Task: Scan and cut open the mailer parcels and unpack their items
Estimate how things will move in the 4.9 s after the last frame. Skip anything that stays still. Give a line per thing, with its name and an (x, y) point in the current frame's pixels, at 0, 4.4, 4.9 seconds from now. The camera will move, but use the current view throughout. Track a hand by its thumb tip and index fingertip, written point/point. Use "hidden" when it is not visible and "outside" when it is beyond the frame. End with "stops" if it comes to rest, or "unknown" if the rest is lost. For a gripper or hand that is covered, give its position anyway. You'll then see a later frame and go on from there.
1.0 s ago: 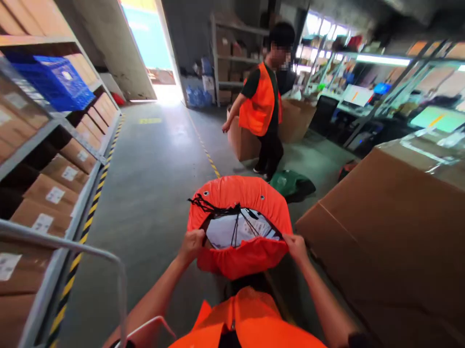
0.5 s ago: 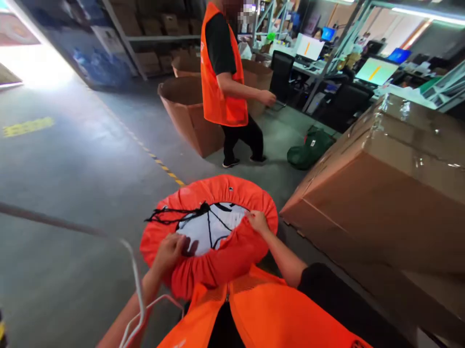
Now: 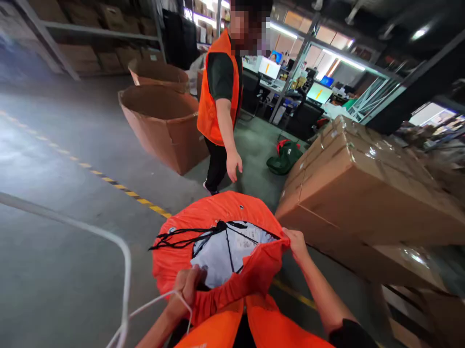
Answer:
orange drawstring sack: (218, 253) (277, 94) (277, 94)

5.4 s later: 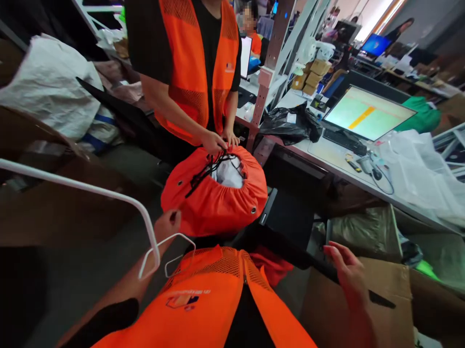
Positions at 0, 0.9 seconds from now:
orange drawstring sack: (216, 193) (220, 169)
right hand: (331, 244)/(329, 241) (232, 162)/(236, 161)

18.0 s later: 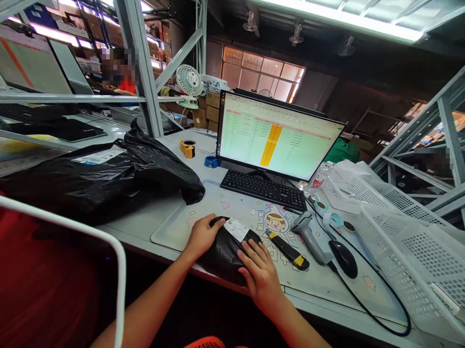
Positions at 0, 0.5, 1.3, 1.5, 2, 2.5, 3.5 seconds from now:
small black mailer parcel: (231, 247) (241, 246) (242, 265) (234, 240) (232, 233) (235, 227) (236, 237)
left hand: (224, 221)/(221, 229) (225, 227)/(228, 223) (226, 262)/(235, 252) (231, 262)/(236, 240) (232, 249)/(231, 243) (228, 232)/(226, 213) (224, 240)/(220, 226)
right hand: (245, 270)/(235, 255) (250, 236)/(257, 216) (252, 267)/(255, 243) (248, 253)/(246, 243) (239, 247)/(242, 245) (241, 228)/(243, 212) (304, 238)/(315, 244)

